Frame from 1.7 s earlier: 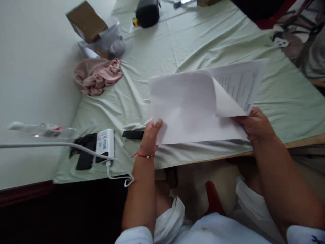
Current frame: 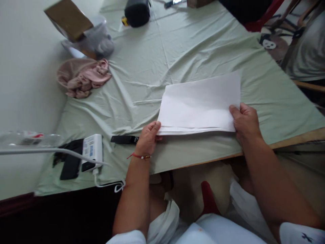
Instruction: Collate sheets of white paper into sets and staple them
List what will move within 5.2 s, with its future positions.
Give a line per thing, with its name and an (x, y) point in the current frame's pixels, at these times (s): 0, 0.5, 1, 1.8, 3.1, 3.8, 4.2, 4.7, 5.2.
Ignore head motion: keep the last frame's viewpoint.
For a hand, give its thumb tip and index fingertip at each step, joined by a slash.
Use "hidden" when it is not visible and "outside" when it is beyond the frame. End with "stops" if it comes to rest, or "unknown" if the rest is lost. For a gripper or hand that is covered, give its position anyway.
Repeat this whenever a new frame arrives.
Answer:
stack of white paper sheets: (199, 106) (201, 103) (193, 102) (186, 105) (195, 88) (194, 99) (195, 107) (189, 108) (190, 120)
left hand: (165, 121)/(163, 128) (165, 121)/(163, 130) (160, 117)/(157, 118) (159, 121)/(153, 117) (173, 123)/(172, 131) (176, 136)/(172, 143) (163, 126)/(161, 118) (159, 121)/(158, 118) (166, 125)/(164, 122)
right hand: (226, 104)/(226, 107) (228, 101)/(230, 103) (224, 106)/(224, 100) (218, 116)/(223, 110) (228, 101)/(229, 103) (227, 102)/(226, 103) (220, 115)/(224, 113) (218, 107)/(217, 113) (216, 113)/(218, 110)

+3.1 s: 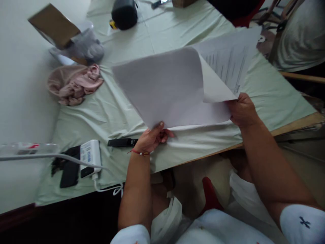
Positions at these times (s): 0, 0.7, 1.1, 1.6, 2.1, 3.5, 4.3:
stack of white paper sheets: (185, 87) (185, 98) (187, 104) (181, 106) (184, 118) (181, 105) (181, 112)
left hand: (166, 122)/(167, 130) (170, 135)/(168, 142) (157, 126)/(156, 118) (153, 121)/(153, 119) (160, 125)/(159, 122) (153, 129)/(150, 122) (156, 130)/(156, 127)
right hand: (218, 96)/(219, 99) (217, 97)/(217, 99) (211, 111)/(216, 109) (209, 103)/(209, 110) (208, 109)/(210, 106) (207, 111)/(211, 103) (205, 110)/(210, 110)

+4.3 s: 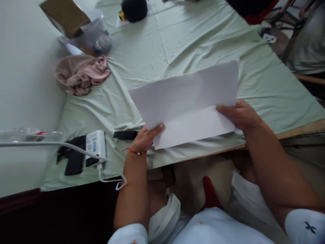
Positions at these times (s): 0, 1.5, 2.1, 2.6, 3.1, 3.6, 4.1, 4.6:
stack of white paper sheets: (189, 107) (183, 108) (181, 109) (180, 110) (185, 93) (180, 111) (183, 110) (178, 113)
black stapler: (126, 135) (131, 136) (133, 134) (135, 135) (125, 136) stops
left hand: (163, 124)/(162, 121) (126, 132)/(126, 127) (128, 132)/(128, 127) (132, 132)/(132, 127) (115, 138)/(129, 135) (125, 132)/(137, 130) (154, 133)/(157, 132) (154, 133)/(155, 132)
right hand: (215, 107)/(219, 107) (194, 115)/(197, 118) (193, 115)/(194, 120) (192, 116)/(194, 119) (201, 106)/(209, 105) (198, 114)/(202, 113) (200, 113)/(204, 112) (205, 103)/(207, 104)

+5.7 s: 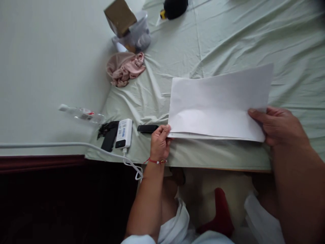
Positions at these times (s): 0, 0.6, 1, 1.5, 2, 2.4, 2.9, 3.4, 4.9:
stack of white paper sheets: (218, 107) (222, 106) (220, 101) (217, 104) (222, 99) (238, 90) (231, 64) (222, 99) (213, 105)
left hand: (174, 124)/(167, 132) (174, 124)/(171, 126) (172, 129)/(165, 125) (166, 123)/(164, 127) (168, 123)/(171, 126) (220, 180)/(221, 188) (152, 119)/(164, 127) (180, 130)/(169, 117) (179, 125)/(176, 119)
right hand: (245, 113)/(247, 108) (248, 112)/(251, 107) (248, 111)/(251, 106) (248, 114)/(253, 111) (254, 110)/(260, 108) (266, 104)/(272, 100) (271, 98)/(281, 94) (262, 118)/(275, 112) (245, 118)/(246, 120)

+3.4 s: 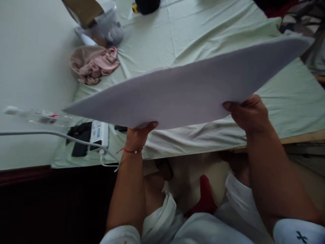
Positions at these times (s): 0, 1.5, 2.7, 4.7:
stack of white paper sheets: (190, 91) (185, 98) (180, 104) (176, 105)
black stapler: (122, 129) (122, 129) (122, 129) (136, 126)
left hand: (157, 123)/(147, 112) (156, 119)/(155, 114) (147, 115)/(149, 116) (132, 116)/(138, 116)
right hand: (221, 105)/(229, 100) (210, 107)/(212, 109) (204, 114)/(208, 118) (189, 113)/(197, 119)

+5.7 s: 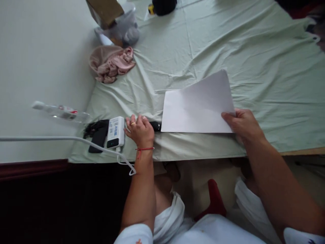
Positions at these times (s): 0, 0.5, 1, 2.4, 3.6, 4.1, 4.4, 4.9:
stack of white paper sheets: (198, 106) (221, 92) (216, 100) (227, 93) (228, 93) (228, 93) (231, 90) (226, 82)
left hand: (144, 118)/(144, 114) (151, 111)/(161, 106) (180, 117)/(180, 120) (182, 115)/(176, 121) (179, 112)/(179, 119) (180, 112)/(176, 121) (177, 111)/(177, 116) (177, 108)/(175, 111)
right hand: (219, 114)/(222, 116) (244, 109)/(252, 107) (247, 105)/(249, 102) (255, 100)/(259, 99) (254, 101)/(260, 100) (253, 100)/(260, 101) (258, 99)/(262, 97) (262, 105)/(269, 101)

